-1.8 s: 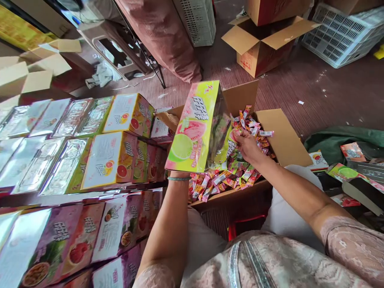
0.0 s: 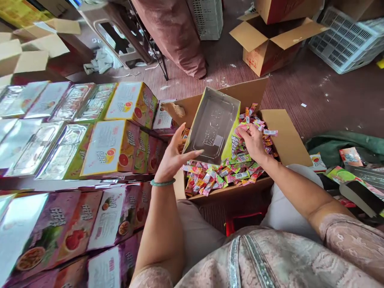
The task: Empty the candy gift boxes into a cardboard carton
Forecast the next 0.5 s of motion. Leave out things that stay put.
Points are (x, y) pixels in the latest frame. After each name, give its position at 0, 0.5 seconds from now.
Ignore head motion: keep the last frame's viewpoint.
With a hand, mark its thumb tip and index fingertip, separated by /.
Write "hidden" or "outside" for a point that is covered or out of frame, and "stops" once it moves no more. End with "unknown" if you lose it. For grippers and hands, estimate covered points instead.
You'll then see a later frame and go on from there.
green and pink guava candy gift box: (213, 128) (153, 116)
left hand: (196, 149)/(185, 125) (144, 142)/(142, 142)
right hand: (238, 125)/(240, 128) (226, 151)/(219, 137)

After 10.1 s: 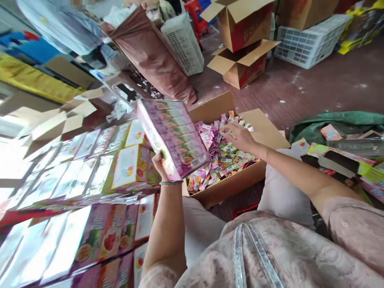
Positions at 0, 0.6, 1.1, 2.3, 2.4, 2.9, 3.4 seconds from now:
purple passion fruit candy gift box: hidden (135, 161) (132, 164) (133, 163) (133, 161) (126, 169) (129, 163)
right hand: (220, 134)/(220, 131) (203, 166)/(198, 157) (222, 158)/(217, 154) (203, 141)/(206, 135) (202, 138)/(206, 133) (216, 185)/(207, 179) (206, 182)/(202, 178)

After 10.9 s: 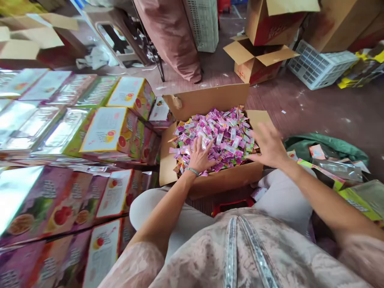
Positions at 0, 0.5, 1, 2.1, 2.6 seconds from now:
left hand: (216, 162)/(211, 142) (212, 172)/(210, 153) (210, 172)/(209, 152) (237, 158)/(233, 141) (168, 152)/(156, 154)
right hand: (252, 155)/(253, 133) (231, 158)/(230, 152) (237, 157)/(233, 155) (233, 142)/(237, 135) (270, 133)/(272, 132)

